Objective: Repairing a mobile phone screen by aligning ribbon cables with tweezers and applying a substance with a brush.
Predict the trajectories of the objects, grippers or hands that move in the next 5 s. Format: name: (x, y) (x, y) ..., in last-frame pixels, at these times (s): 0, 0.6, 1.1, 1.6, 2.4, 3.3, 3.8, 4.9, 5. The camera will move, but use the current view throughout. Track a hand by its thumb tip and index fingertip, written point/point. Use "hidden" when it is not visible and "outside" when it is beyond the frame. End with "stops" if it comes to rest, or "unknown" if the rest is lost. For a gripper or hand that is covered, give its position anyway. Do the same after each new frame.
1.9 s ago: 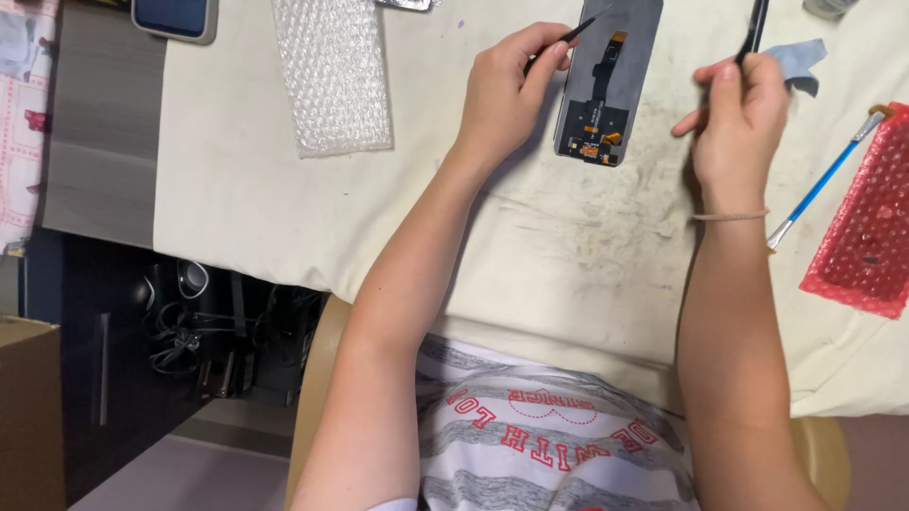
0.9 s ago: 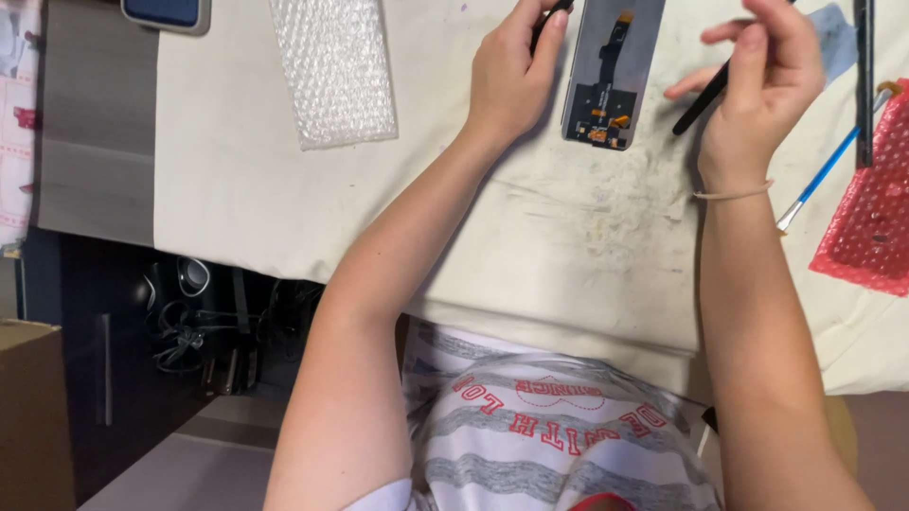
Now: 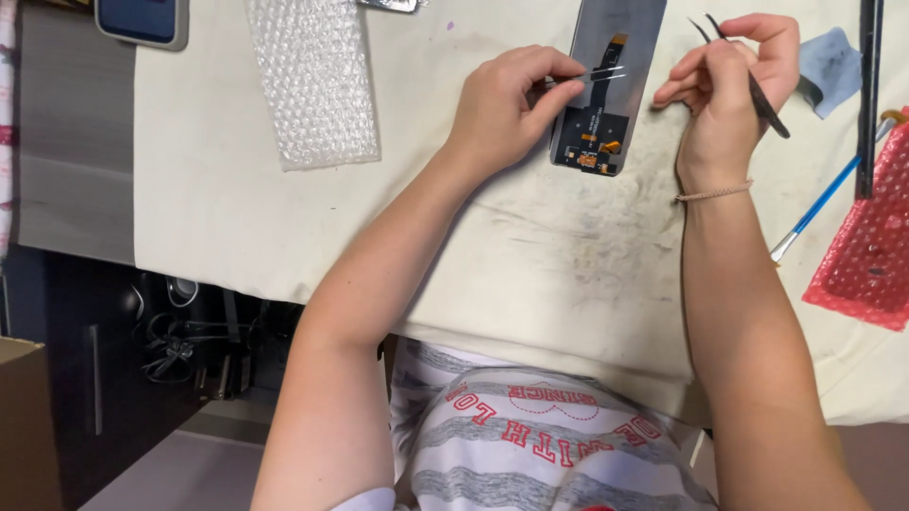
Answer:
straight black tweezers: (561, 81) (571, 85) (574, 85) (572, 83) (566, 75) (577, 72) (540, 70) stops
curved-tip black tweezers: (744, 80) (728, 70) (694, 69) (712, 70) (689, 89) (694, 89) (698, 88) (685, 100) (687, 99)
left hand: (575, 84)/(577, 84) (569, 79)/(562, 89) (573, 77)/(564, 90) (567, 81)/(565, 86) (556, 83)/(563, 77) (562, 67)/(582, 66) (572, 83)/(582, 80) (590, 159)/(591, 67) (588, 162)/(592, 69)
right hand: (715, 47)/(728, 36) (696, 39)/(704, 40) (671, 36)/(655, 48) (681, 52)/(668, 62) (650, 96)/(642, 87) (653, 93)/(642, 84) (656, 92)/(649, 82) (634, 93)/(649, 92) (634, 93)/(650, 91)

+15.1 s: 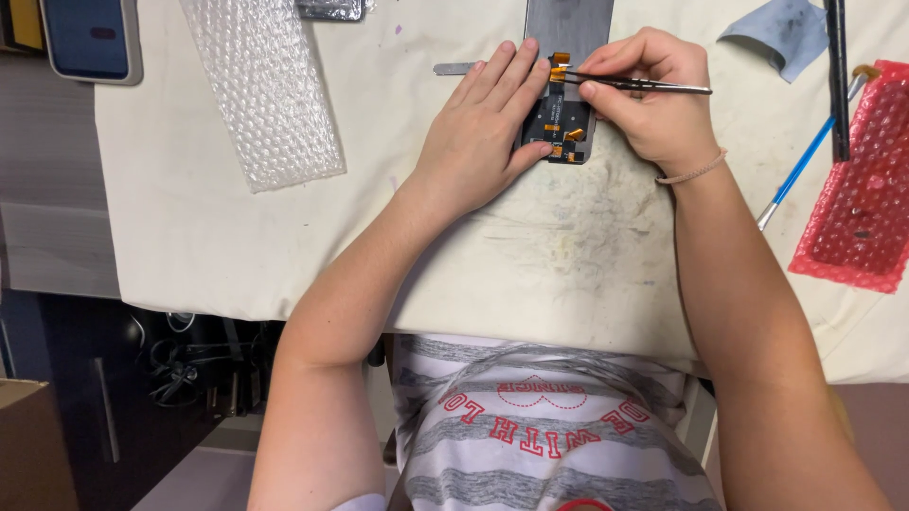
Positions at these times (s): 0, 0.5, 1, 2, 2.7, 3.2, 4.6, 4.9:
straight black tweezers: (493, 68) (494, 68) (494, 68) (496, 55) (553, 101) (515, 94) (537, 119) (545, 115)
curved-tip black tweezers: (636, 84) (642, 84) (648, 84) (681, 74) (669, 133) (664, 124) stops
left hand: (550, 148)/(546, 62) (551, 147)/(547, 60) (552, 148)/(547, 62) (553, 143)/(546, 48) (520, 113)/(554, 100) (516, 111)/(546, 99) (514, 129)/(533, 114) (543, 115)/(555, 109)
right hand: (584, 82)/(596, 75) (591, 78)/(606, 78) (596, 77)/(618, 79) (629, 57)/(646, 59) (610, 133)/(628, 132) (607, 121)/(626, 118) stops

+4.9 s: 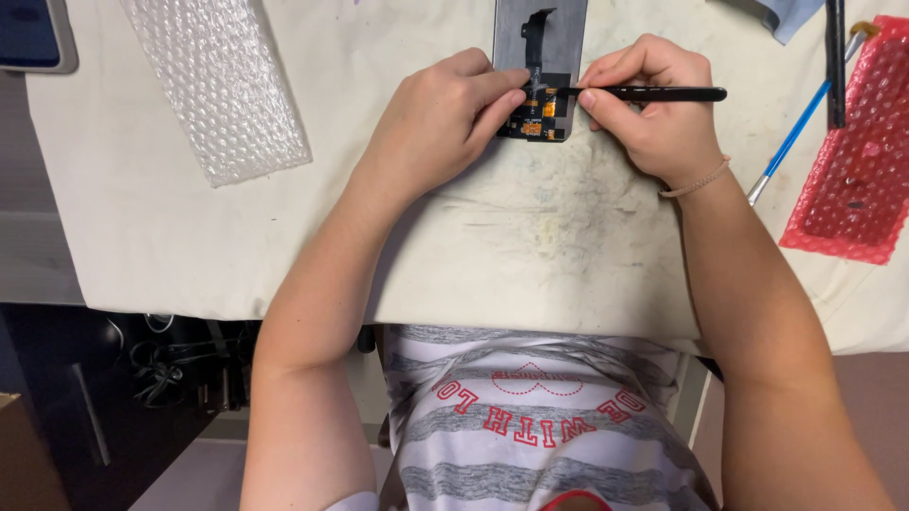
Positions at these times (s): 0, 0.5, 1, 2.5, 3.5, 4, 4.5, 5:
straight black tweezers: (517, 92) (516, 100) (480, 93) stops
left hand: (515, 93)/(528, 85) (509, 102)/(499, 99) (508, 92)/(517, 96) (544, 193)/(524, 89) (533, 217)/(524, 87) stops

